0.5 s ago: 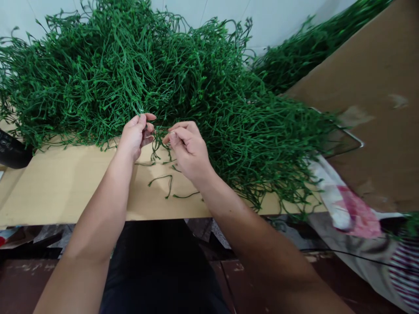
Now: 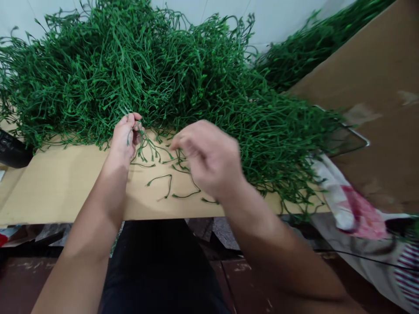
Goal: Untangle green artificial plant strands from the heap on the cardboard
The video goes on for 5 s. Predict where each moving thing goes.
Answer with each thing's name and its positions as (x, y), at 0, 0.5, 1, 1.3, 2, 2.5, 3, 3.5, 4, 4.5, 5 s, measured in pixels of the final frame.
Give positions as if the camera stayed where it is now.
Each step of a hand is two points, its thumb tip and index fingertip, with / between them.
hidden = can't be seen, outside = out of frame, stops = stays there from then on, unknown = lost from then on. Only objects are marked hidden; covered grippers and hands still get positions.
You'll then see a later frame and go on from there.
green artificial plant sprig: (147, 144) (160, 144) (162, 145) (160, 144) (150, 139) (153, 141) (154, 146) (171, 146) (171, 139) stops
left hand: (133, 115)/(138, 118) (151, 116)/(157, 122) (156, 115)/(161, 124) (150, 114)/(155, 121) (135, 107)/(140, 115) (141, 113)/(146, 119) (147, 119)/(150, 124) (146, 110)/(150, 120) (178, 127)/(172, 135) (181, 139)/(170, 140) (174, 138)/(167, 141)
right hand: (184, 142)/(174, 157) (199, 123)/(205, 119) (165, 136)/(166, 144) (161, 140)/(168, 150) (250, 111)/(249, 122) (156, 146)/(158, 150) (161, 157)/(160, 167) (184, 142)/(185, 155) (181, 143)/(178, 151) (178, 137)/(179, 145) (184, 137)/(184, 147)

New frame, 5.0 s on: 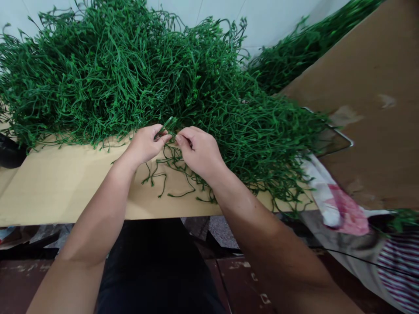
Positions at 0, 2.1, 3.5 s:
green artificial plant sprig: (165, 140) (177, 142) (51, 233)
left hand: (169, 138)/(162, 141) (190, 132)/(190, 138) (24, 253)/(25, 274)
right hand: (178, 137)/(179, 147) (284, 98)/(297, 84) (164, 181)/(164, 167)

